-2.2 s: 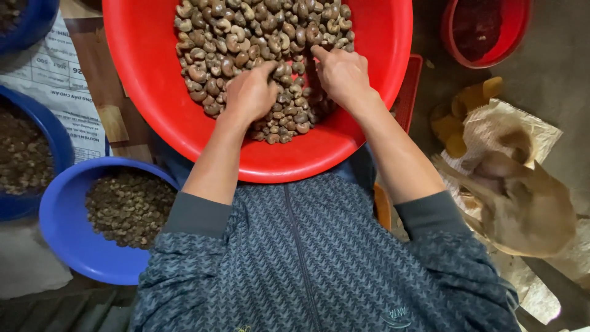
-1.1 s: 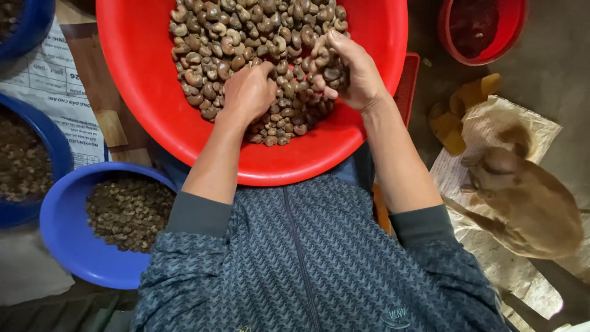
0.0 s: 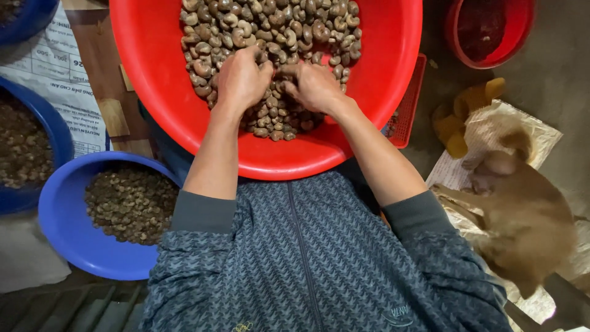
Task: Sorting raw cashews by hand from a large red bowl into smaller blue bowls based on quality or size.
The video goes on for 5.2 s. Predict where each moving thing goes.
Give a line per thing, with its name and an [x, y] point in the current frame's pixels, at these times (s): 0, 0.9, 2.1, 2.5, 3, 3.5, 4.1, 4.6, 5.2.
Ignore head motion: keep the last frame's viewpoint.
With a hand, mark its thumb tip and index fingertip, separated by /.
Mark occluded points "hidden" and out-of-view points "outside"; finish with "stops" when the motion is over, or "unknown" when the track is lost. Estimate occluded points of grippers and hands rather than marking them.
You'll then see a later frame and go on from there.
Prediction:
handful of raw cashews: hidden hidden [367, 57] [340, 64] [307, 74] [281, 78] [452, 85] [413, 120] hidden
left hand: [265, 65]/[260, 54] [248, 49]/[247, 46] [266, 80]/[267, 79] [257, 84]/[260, 93] [259, 39]/[266, 43] [243, 43]/[262, 19] [313, 74]/[323, 62] [340, 74]/[342, 62] [339, 68]/[336, 62]
right hand: [290, 86]/[285, 71] [281, 75]/[267, 65] [368, 31]/[351, 35] [338, 30]/[323, 34] [311, 35]/[284, 61] [285, 45]/[271, 51] [476, 64]/[456, 65] [428, 113]/[418, 114] [445, 98]/[438, 91]

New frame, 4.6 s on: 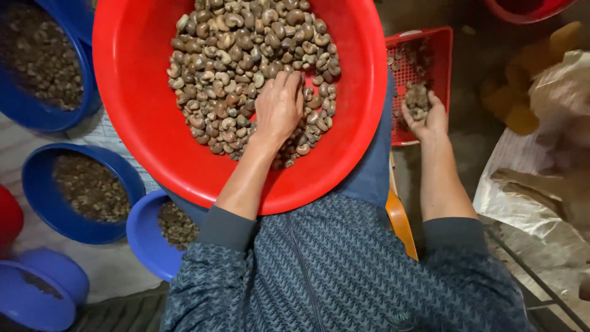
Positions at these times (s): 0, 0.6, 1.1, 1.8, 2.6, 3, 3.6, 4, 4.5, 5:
handful of raw cashews: hidden hidden hidden hidden [299, 89] [300, 86] [298, 82] [295, 83] [289, 83] [289, 79]
left hand: [299, 86]/[299, 74] [293, 83]/[289, 78] [243, 82]/[250, 81] [257, 95]/[263, 91] [294, 84]/[288, 81] [301, 89]/[296, 84] [269, 113]/[266, 104] [269, 116]/[272, 106] [278, 111]/[281, 104] [288, 92]/[286, 121]
right hand: [432, 90]/[421, 92] [427, 77]/[422, 70] [289, 81]/[281, 74] [276, 73]/[291, 70] [290, 55]/[296, 70] [292, 53]/[298, 66] [295, 60]/[287, 55] [300, 81]/[295, 73] [277, 56]/[276, 63] [294, 84]/[306, 73]

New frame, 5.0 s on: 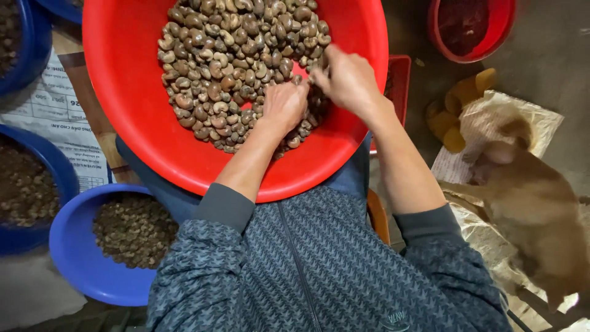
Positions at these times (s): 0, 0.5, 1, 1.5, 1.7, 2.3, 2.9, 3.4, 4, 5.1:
handful of raw cashews: [328, 61] [325, 57] [323, 54] hidden hidden hidden [312, 59] hidden hidden hidden
handful of raw cashews: hidden [257, 75] hidden hidden hidden hidden hidden hidden [242, 80] hidden
left hand: [305, 81]/[299, 110] [263, 63]/[265, 58] [277, 80]/[280, 80] [273, 86]/[274, 77] [263, 78]/[267, 64] [263, 78]/[264, 67] [256, 85]/[259, 72] [270, 109]/[262, 95] [247, 63]/[260, 66] [248, 81]/[246, 67]
right hand: [320, 71]/[331, 63] [315, 65]/[316, 65] [324, 32]/[316, 38] [297, 57]/[290, 53] [302, 70]/[292, 71] [306, 67]/[310, 67] [305, 23]/[306, 46] [294, 77]/[288, 70] [286, 71]/[290, 78] [272, 75]/[274, 71]

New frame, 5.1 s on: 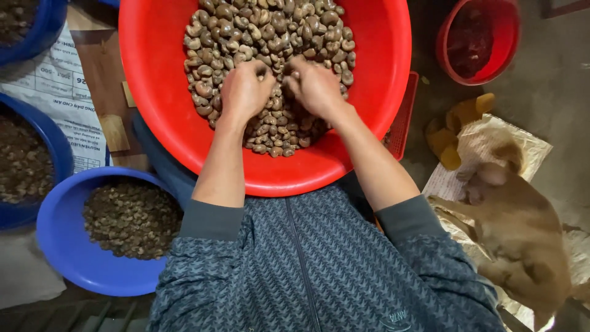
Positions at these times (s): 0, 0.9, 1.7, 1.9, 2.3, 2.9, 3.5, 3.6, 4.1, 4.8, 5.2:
handful of raw cashews: hidden [356, 73] [294, 95] [295, 110] [393, 103] [400, 134] hidden hidden hidden hidden hidden
left hand: [267, 80]/[266, 67] [274, 85]/[274, 86] [307, 84]/[308, 80] [314, 107]/[318, 94] [323, 86]/[329, 76] [309, 115]/[307, 107] [301, 113]/[302, 104] [297, 111]/[299, 102] [289, 105]/[295, 98] [283, 107]/[290, 106] [285, 101]/[292, 102]
right hand: [291, 78]/[294, 74] [361, 54]/[340, 54] [312, 65]/[294, 84] [305, 74]/[283, 89] [423, 72]/[383, 80] [426, 128]/[412, 127] [414, 92]/[415, 79] [370, 91]/[370, 74] [333, 108]/[327, 95] [331, 72]/[331, 68] [326, 80]/[336, 71]

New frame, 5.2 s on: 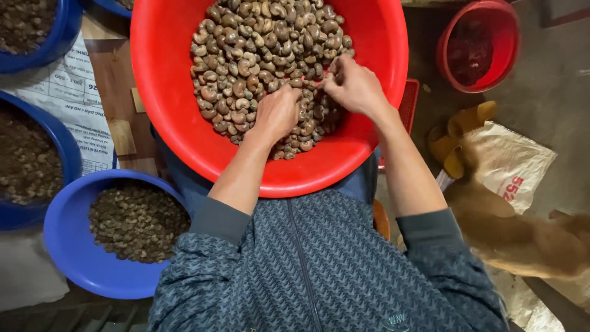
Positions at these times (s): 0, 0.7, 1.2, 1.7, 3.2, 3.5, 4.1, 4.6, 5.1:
large red bowl: [268, 80] [297, 74] [308, 70] [273, 81] stops
left hand: [289, 103]/[296, 104] [320, 95]/[332, 88] [337, 101]/[332, 99] [294, 78]/[308, 72] [314, 103]/[309, 106] [287, 64]/[300, 69] [300, 60]/[298, 65] [305, 95]/[308, 90] [295, 79]/[297, 74]
right hand: [329, 82]/[338, 73] [443, 59]/[428, 77] [433, 61]/[418, 78] [339, 98]/[341, 100] [333, 111]/[332, 111] [348, 71]/[352, 61] [329, 78]/[335, 76] [374, 52]/[350, 66] [337, 76]/[335, 75]

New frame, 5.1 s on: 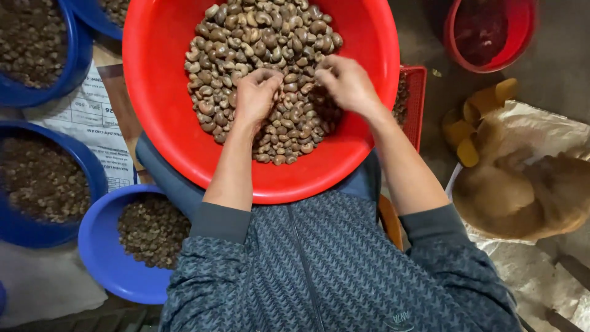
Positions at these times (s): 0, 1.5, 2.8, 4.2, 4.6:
left hand: [278, 80]/[280, 75] [270, 89]/[271, 79] [248, 76]/[263, 88] [281, 89]/[285, 91] [250, 73]/[262, 77]
right hand: [320, 73]/[320, 71] [308, 84]/[307, 82] [306, 88]/[305, 81] [304, 75]/[300, 61] [302, 75]/[303, 71]

